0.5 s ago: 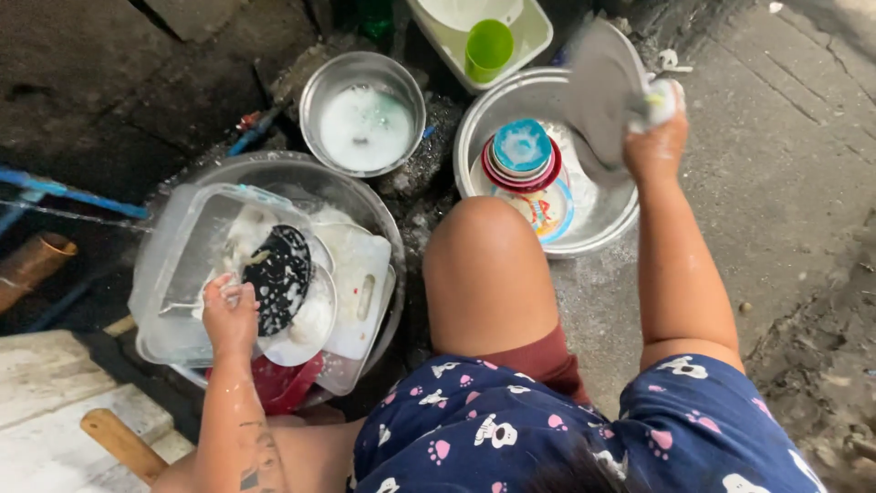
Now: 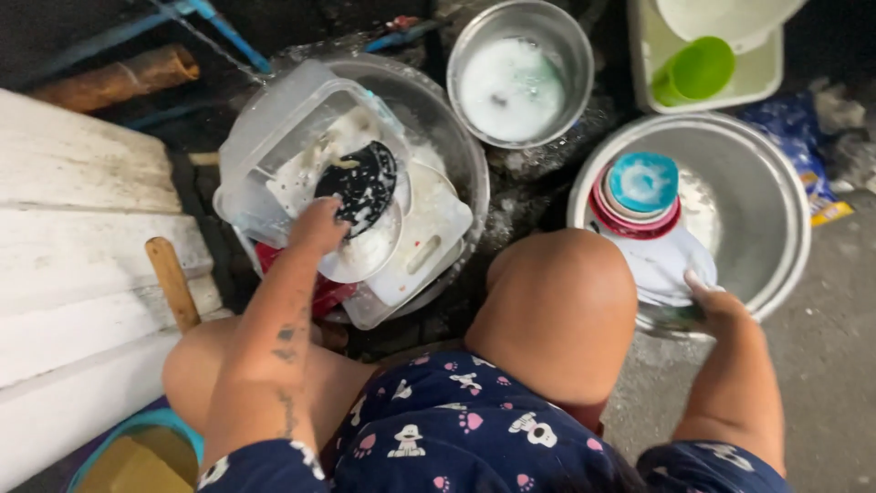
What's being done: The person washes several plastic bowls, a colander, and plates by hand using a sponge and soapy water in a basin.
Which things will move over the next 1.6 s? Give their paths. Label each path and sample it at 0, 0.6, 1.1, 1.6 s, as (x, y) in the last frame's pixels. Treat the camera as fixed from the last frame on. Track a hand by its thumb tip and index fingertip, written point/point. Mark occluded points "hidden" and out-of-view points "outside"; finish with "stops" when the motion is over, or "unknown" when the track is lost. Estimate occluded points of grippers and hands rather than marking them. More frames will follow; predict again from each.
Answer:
white plate: (665, 264) (713, 247) stops
black plate: (357, 188) (354, 154) (321, 176) (302, 172)
soapy yellow-green sponge: (702, 285) (595, 174) (478, 54) (316, 110)
left hand: (350, 222)/(342, 203) (334, 183)/(348, 162) (250, 150)/(250, 161) (245, 179)/(253, 179)
right hand: (682, 292)/(694, 285) (542, 103)/(538, 94) (466, 84)/(464, 54) (288, 129)/(308, 93)

